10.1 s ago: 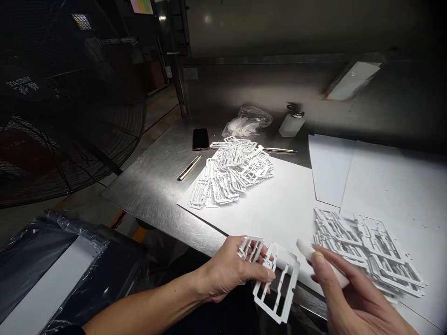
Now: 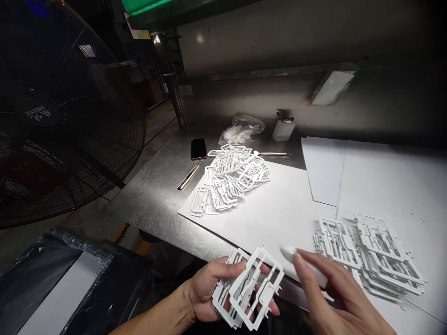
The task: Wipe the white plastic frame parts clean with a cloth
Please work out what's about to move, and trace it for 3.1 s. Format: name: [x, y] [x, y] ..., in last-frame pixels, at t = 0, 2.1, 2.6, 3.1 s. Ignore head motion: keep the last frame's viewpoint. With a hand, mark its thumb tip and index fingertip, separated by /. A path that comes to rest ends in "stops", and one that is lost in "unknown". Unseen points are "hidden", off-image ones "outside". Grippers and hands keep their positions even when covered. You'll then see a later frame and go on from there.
bunch of white plastic frames: [228, 290] [235, 294] [242, 284] [256, 276]
white plastic frame: [256, 287] [257, 287] [271, 290] [339, 248]
left hand: [245, 259]/[269, 271] [251, 258]/[271, 272] [264, 264]/[272, 265] [276, 267]/[283, 258]

